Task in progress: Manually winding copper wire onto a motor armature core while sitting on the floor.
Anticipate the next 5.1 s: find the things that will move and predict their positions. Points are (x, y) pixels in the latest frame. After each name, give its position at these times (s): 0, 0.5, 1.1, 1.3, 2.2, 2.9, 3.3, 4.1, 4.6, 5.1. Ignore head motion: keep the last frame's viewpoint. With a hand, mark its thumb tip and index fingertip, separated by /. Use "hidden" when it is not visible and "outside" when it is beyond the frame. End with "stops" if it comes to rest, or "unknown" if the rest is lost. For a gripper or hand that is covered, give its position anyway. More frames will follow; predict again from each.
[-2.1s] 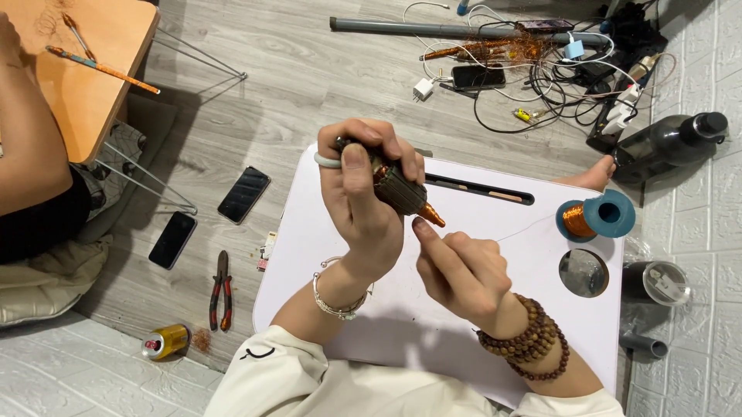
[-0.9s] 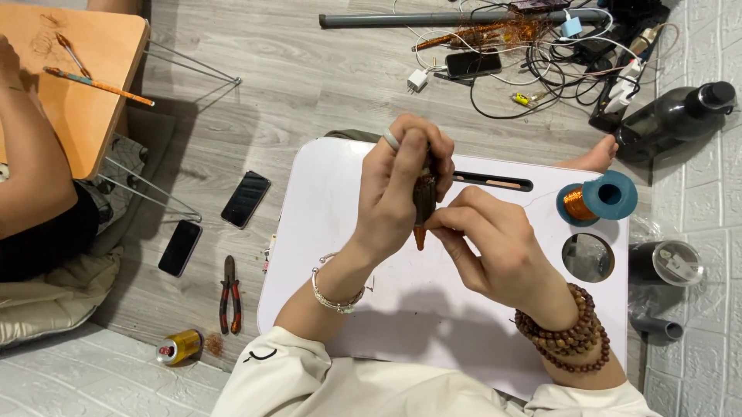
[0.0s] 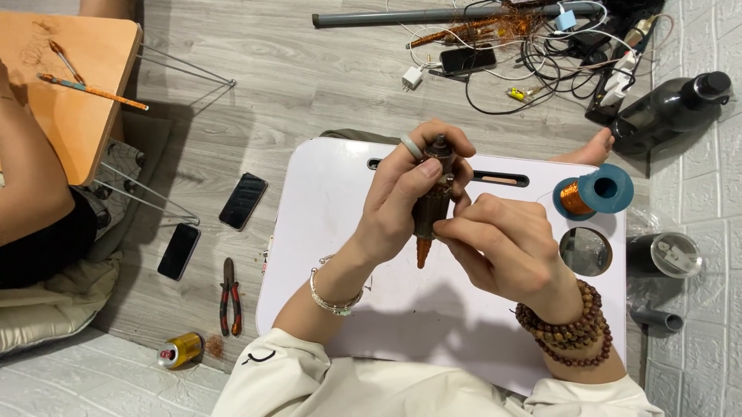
motor armature: (432, 202) (443, 197) (443, 197) (448, 197) (477, 197) (483, 203) (482, 206) (490, 207) (490, 193) (482, 188)
thin copper wire strand: (436, 226) (445, 220) (449, 217) (455, 214) (474, 204) (483, 210) (492, 206) (489, 214) (495, 205) (496, 208)
left hand: (435, 166)/(470, 151) (451, 167)/(488, 128) (446, 162)/(476, 120) (453, 163)/(483, 117) (448, 227)/(494, 126) (446, 251)/(506, 146) (447, 251)/(508, 144) (453, 255)/(513, 145) (475, 198)/(510, 133) (472, 206)/(502, 127)
right hand: (442, 217)/(437, 225) (452, 222)/(456, 219) (451, 219)/(460, 214) (458, 215)/(468, 209) (474, 203)/(487, 199) (485, 212)/(497, 209) (493, 207)/(509, 201) (489, 218)/(503, 210) (498, 201)/(512, 203) (498, 206)/(518, 206)

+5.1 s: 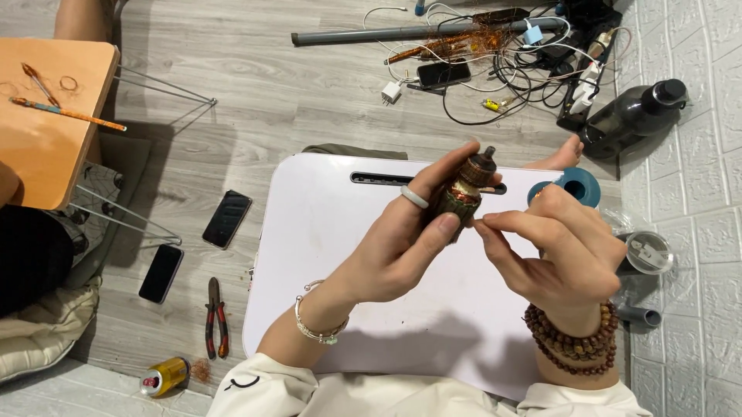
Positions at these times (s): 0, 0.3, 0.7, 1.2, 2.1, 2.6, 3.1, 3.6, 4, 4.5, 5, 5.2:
motor armature: (460, 203) (453, 198) (429, 179) (429, 172) (485, 212) (488, 217) (484, 219) (475, 214) (475, 214) (472, 216) (473, 213) (473, 208)
thin copper wire strand: (475, 221) (476, 220) (453, 233) (440, 227) (477, 236) (481, 241) (481, 245) (471, 239) (462, 242) (462, 244) (467, 237) (466, 231)
left hand: (452, 220)/(475, 145) (450, 216)/(463, 141) (428, 191)/(420, 112) (429, 187)/(421, 108) (444, 241)/(502, 152) (467, 255)/(495, 160) (444, 268)/(497, 163) (437, 254)/(488, 156) (441, 264)/(487, 161) (435, 259)/(487, 163) (447, 264)/(488, 162) (456, 261)/(490, 153)
right hand: (478, 219)/(495, 218) (482, 219)/(495, 222) (471, 235)/(462, 228) (456, 250)/(446, 236) (477, 252)/(476, 241) (486, 258)/(478, 242) (486, 252)/(475, 245) (479, 247)/(475, 245) (482, 254)/(467, 244) (482, 253)/(469, 248) (468, 248)/(464, 239) (470, 244)/(461, 234)

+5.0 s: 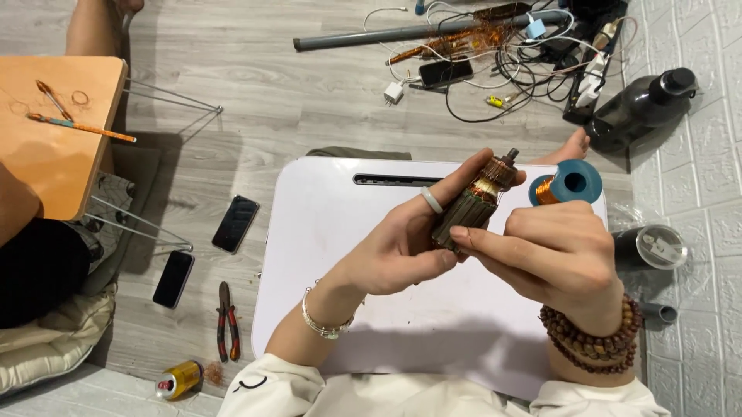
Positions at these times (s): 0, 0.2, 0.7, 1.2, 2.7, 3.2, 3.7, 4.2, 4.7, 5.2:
motor armature: (471, 211) (471, 205) (470, 205) (471, 216) (462, 220) (455, 220) (450, 224) (446, 208) stops
thin copper wire strand: (466, 235) (465, 229) (452, 242) (486, 216) (511, 202) (501, 203) (488, 213) (478, 213) (475, 209) (466, 209)
left hand: (446, 262)/(485, 158) (455, 259)/(486, 149) (444, 263)/(485, 148) (451, 267)/(490, 164) (471, 238)/(496, 187) (470, 234)/(488, 193) (470, 232)/(483, 218) (462, 215)/(474, 200) (462, 212)/(477, 197) (455, 206)/(469, 197)
right hand: (467, 246)/(463, 237) (469, 241)/(460, 232) (470, 258)/(448, 246) (484, 222)/(498, 215) (506, 200)/(525, 197) (499, 208)/(516, 205) (483, 219)/(500, 212) (490, 218)/(489, 210) (487, 217)/(480, 212) (481, 212)/(470, 209)

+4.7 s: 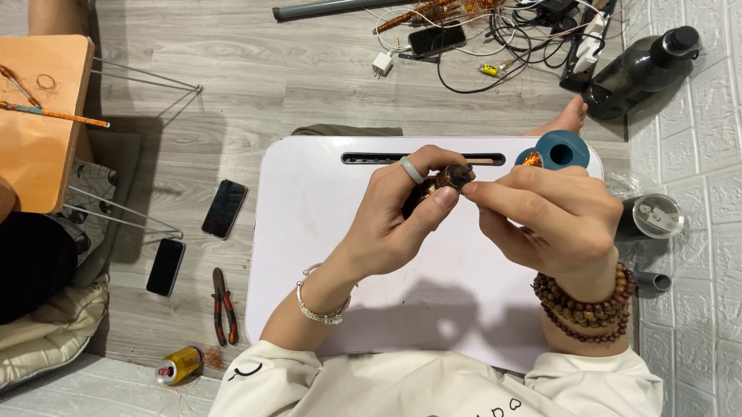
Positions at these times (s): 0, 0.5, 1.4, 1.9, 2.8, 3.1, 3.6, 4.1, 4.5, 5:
motor armature: (435, 189) (430, 186) (354, 142) (258, 126) (379, 188) (389, 189) stops
teal spool of copper wire: (552, 155) (552, 155) (539, 166) (546, 165) (561, 175) stops
thin copper wire strand: (466, 190) (457, 190) hidden hidden (392, 197) (397, 200) (399, 195) (399, 191) stops
left hand: (453, 194)/(469, 177) (445, 187)/(460, 177) (334, 110)/(363, 115) (214, 89)/(248, 88) (370, 164)/(403, 158) (379, 167)/(412, 160) (382, 166)/(430, 153) (384, 171)/(429, 155) (388, 181)/(421, 161) (385, 181)/(418, 158)
right hand: (479, 198)/(472, 193) (473, 193)/(461, 190) (547, 160)/(543, 169) (550, 148)/(567, 155) (395, 206)/(391, 193) (396, 208)/(390, 191) (401, 211)/(388, 186) (408, 208)/(386, 187) (413, 214)/(406, 192) (409, 217)/(404, 190)

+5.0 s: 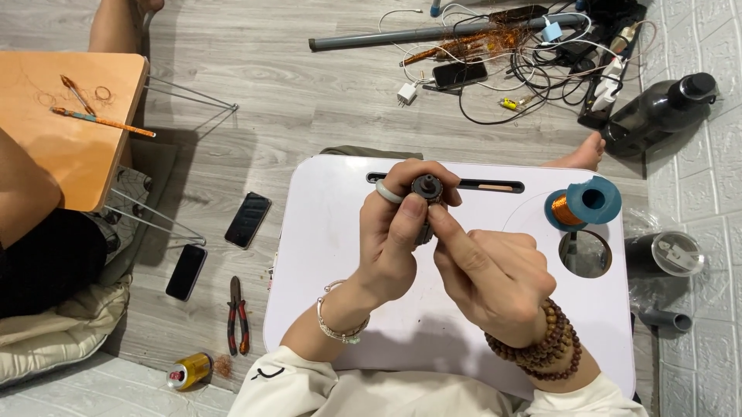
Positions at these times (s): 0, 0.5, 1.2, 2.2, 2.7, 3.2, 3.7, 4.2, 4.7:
motor armature: (425, 208) (424, 205) (420, 204) (433, 193) (428, 193) (420, 180) (406, 176) (373, 180) (352, 181)
thin copper wire strand: (435, 210) (433, 205) (429, 203) (451, 193) (444, 183) (432, 201) (416, 211) (402, 224) (403, 230)
left hand: (422, 200)/(452, 182) (419, 195)/(449, 176) (411, 185)/(451, 170) (434, 193)/(464, 158) (429, 181)/(456, 158) (414, 164)/(445, 160) (390, 157)/(423, 154) (334, 151)/(363, 137) (305, 153)/(340, 135)
right hand: (439, 237)/(437, 211) (435, 228)/(434, 202) (441, 224)/(416, 195) (455, 230)/(450, 191) (446, 227)/(439, 185) (443, 216)/(421, 197) (437, 211)/(410, 205) (409, 225)/(395, 218) (403, 229)/(403, 226)

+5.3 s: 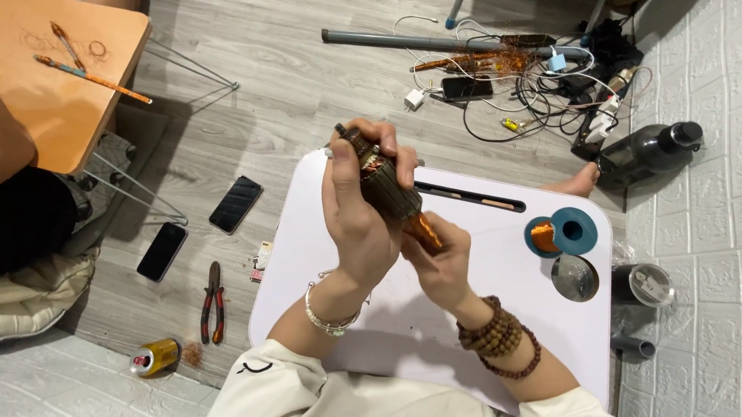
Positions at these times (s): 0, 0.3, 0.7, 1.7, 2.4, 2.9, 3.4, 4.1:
motor armature: (388, 189) (419, 191) (436, 192) (451, 189) (445, 185) (438, 179) (423, 187) (422, 188)
thin copper wire strand: (406, 229) (459, 198) (440, 243) (448, 247) (447, 244) (463, 241) (445, 199) hidden
left hand: (338, 144)/(376, 137) (390, 144)/(424, 144) (430, 146)/(456, 156) (468, 183)/(485, 176) (466, 167)/(480, 162) (454, 163)/(467, 152) (430, 157)/(447, 148) (433, 160)/(445, 151)
right hand: (398, 231)/(396, 232) (460, 202)/(462, 201) (446, 242)/(440, 242) (457, 247)/(450, 247) (455, 253)/(460, 250) (449, 235)/(466, 222) (443, 206)/(448, 204) (451, 200)/(469, 163)

